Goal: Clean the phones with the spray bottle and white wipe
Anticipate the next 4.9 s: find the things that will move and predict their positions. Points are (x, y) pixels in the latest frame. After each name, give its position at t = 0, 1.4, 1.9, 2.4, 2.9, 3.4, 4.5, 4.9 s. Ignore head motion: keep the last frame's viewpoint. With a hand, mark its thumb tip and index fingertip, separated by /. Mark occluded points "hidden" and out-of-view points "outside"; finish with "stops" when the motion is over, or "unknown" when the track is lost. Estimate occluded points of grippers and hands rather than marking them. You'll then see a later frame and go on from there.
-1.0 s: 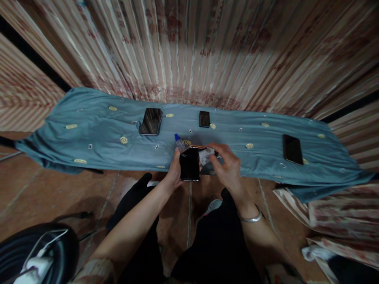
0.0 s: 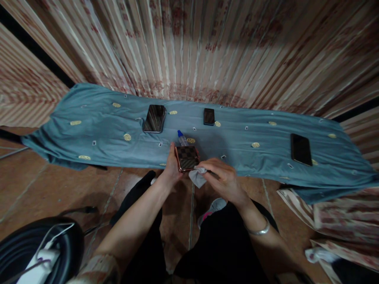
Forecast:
flip phone with checkered case: (187, 158) (188, 167) (190, 166) (189, 166) (190, 162) (191, 164) (191, 163) (183, 156)
white wipe: (198, 176) (188, 169) (191, 169) (190, 170) (187, 170) (195, 165) (198, 163) (191, 165)
left hand: (173, 143)/(195, 144) (183, 146)/(197, 152) (185, 147)/(196, 152) (184, 144)/(195, 152) (180, 145)/(194, 149) (184, 144)/(194, 150) (182, 143)/(193, 147) (170, 136)/(186, 140)
right hand: (200, 170)/(193, 168) (193, 169)/(182, 157) (197, 167)/(185, 156) (196, 168)/(183, 158) (192, 171)/(181, 160) (199, 163)/(189, 153) (204, 159)/(193, 151) (195, 166)/(188, 154)

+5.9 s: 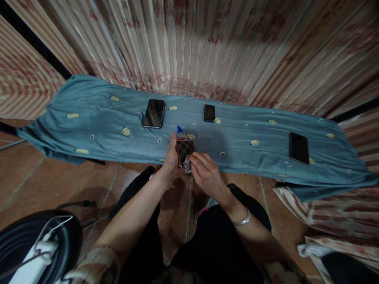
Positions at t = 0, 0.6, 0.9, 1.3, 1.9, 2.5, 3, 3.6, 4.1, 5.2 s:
flip phone with checkered case: (185, 151) (187, 151) (184, 150) (183, 151) (185, 150) (180, 148) (183, 151) (184, 150) (180, 149) (191, 161)
white wipe: (187, 164) (184, 169) (184, 170) (190, 163) (182, 164) (183, 166) (187, 162) (184, 164) (188, 162) (191, 155)
left hand: (173, 133)/(186, 138) (174, 132)/(185, 137) (171, 130)/(184, 135) (170, 129)/(185, 136) (173, 132)/(184, 139) (166, 128)/(181, 135) (171, 131)/(184, 140) (172, 132)/(184, 139) (166, 127)/(181, 134) (187, 138)/(195, 146)
right hand: (192, 163)/(183, 158) (188, 167)/(178, 162) (189, 167)/(180, 163) (194, 161)/(186, 157) (187, 163)/(177, 158) (188, 165)/(178, 160) (191, 162)/(182, 156) (189, 163)/(179, 157) (192, 161)/(183, 156) (196, 154)/(187, 145)

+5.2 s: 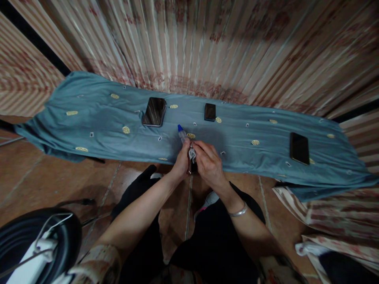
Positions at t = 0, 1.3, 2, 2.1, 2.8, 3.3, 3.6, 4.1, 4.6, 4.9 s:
flip phone with checkered case: (191, 160) (184, 146) (195, 151) (196, 150) (204, 139) (208, 136) (209, 133) (210, 126) stops
white wipe: (192, 154) (187, 158) (199, 146) (201, 144) (210, 141) (212, 139) hidden hidden hidden hidden
left hand: (188, 137)/(195, 145) (170, 131)/(187, 134) (184, 130)/(193, 135) (186, 130)/(194, 135) (193, 121)/(200, 126) unknown
right hand: (197, 153)/(187, 144) (193, 161)/(184, 150) (203, 147)/(195, 137) (205, 145)/(198, 136) (200, 146)/(206, 133) (200, 142)/(208, 132) (201, 137)/(210, 130) (206, 131)/(215, 126) (206, 130)/(213, 127) (213, 130)/(213, 127)

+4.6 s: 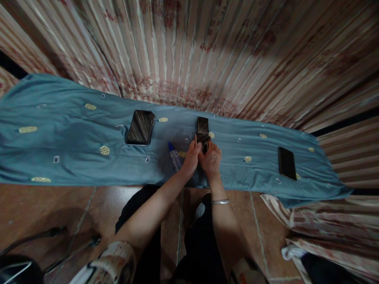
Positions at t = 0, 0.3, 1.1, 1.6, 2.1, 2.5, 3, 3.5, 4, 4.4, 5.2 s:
white wipe: hidden hidden (214, 149) (194, 162) (180, 167) (177, 169) (160, 165) (153, 156) (160, 153) (161, 152) (162, 151)
clear spray bottle with blue cap: (175, 156) (175, 156) (175, 156) (175, 156) (175, 156) (175, 156) (176, 152) (180, 160) (176, 171) (176, 172) (175, 163)
left hand: (199, 143)/(202, 142) (200, 143)/(202, 142) (197, 146)/(199, 143) (195, 152)/(195, 153) (179, 155)/(180, 160) (179, 168)/(177, 162) (163, 163)/(160, 160) (156, 154)/(154, 153) (163, 155)/(163, 153) (167, 156)/(166, 155) (168, 157)/(167, 154)
right hand: (199, 146)/(206, 142) (206, 146)/(205, 142) (218, 146)/(215, 140) (198, 154)/(198, 148) (187, 157)/(180, 155) (188, 152)/(179, 154) (172, 153)/(174, 146) (176, 149)/(173, 146) (169, 164)/(167, 148) (169, 162)/(166, 150) (167, 165)/(168, 153)

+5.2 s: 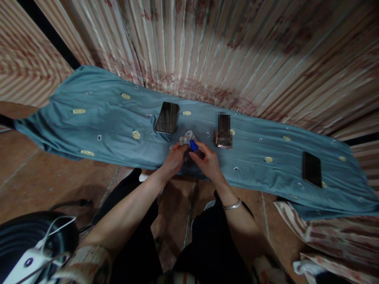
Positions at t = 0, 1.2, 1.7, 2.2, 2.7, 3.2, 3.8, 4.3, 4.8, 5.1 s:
white wipe: (187, 140) (188, 139) (189, 141) (184, 145) (187, 147) (191, 151) (199, 157) (199, 157) (199, 158) (204, 147)
clear spray bottle with blue cap: (197, 152) (204, 158) (199, 154) (204, 145) hidden hidden (199, 139) stops
black smartphone: (167, 118) (167, 118) (167, 118) (167, 118) (167, 118) (167, 118) (167, 117) (167, 117) (165, 116) (184, 131)
left hand: (191, 146)/(191, 143) (192, 145)/(191, 143) (192, 147)/(193, 142) (186, 145)/(185, 140) (187, 144)/(187, 140) (184, 147)/(186, 143) (175, 132)/(155, 114) (173, 131)/(155, 112) (170, 130)/(153, 110) (184, 147)/(170, 130)
right hand: (189, 153)/(190, 143) (198, 148)/(194, 135) (194, 152)/(190, 140) (202, 148)/(202, 134) (202, 138)/(194, 140) (197, 146)/(197, 146) (204, 148)/(202, 152) (203, 150)/(202, 155) (205, 148)/(203, 150) (215, 139)/(211, 143)

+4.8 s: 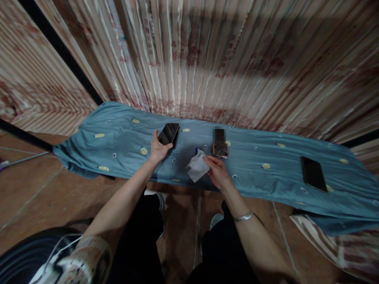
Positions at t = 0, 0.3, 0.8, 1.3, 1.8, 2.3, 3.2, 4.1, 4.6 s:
white wipe: (198, 166) (202, 157) (222, 145) (214, 143) (205, 147) (203, 150) stops
black smartphone: (168, 134) (184, 145) (208, 159) (203, 159) (199, 165) (199, 168) (198, 173) stops
left hand: (173, 145)/(158, 130) (184, 157)/(172, 145) (200, 173)/(193, 163) (209, 180)/(192, 153) (190, 161)/(199, 160) (191, 164)/(203, 162) (196, 162)/(204, 159) (196, 163)/(207, 165) (196, 163)/(206, 166)
right hand: (202, 157)/(201, 160) (211, 150)/(209, 153) (227, 145)/(219, 145) (214, 148)/(212, 143) (207, 150)/(205, 147) (204, 157)/(198, 150) (201, 165)/(191, 154) (206, 161)/(198, 149) (208, 160)/(200, 149)

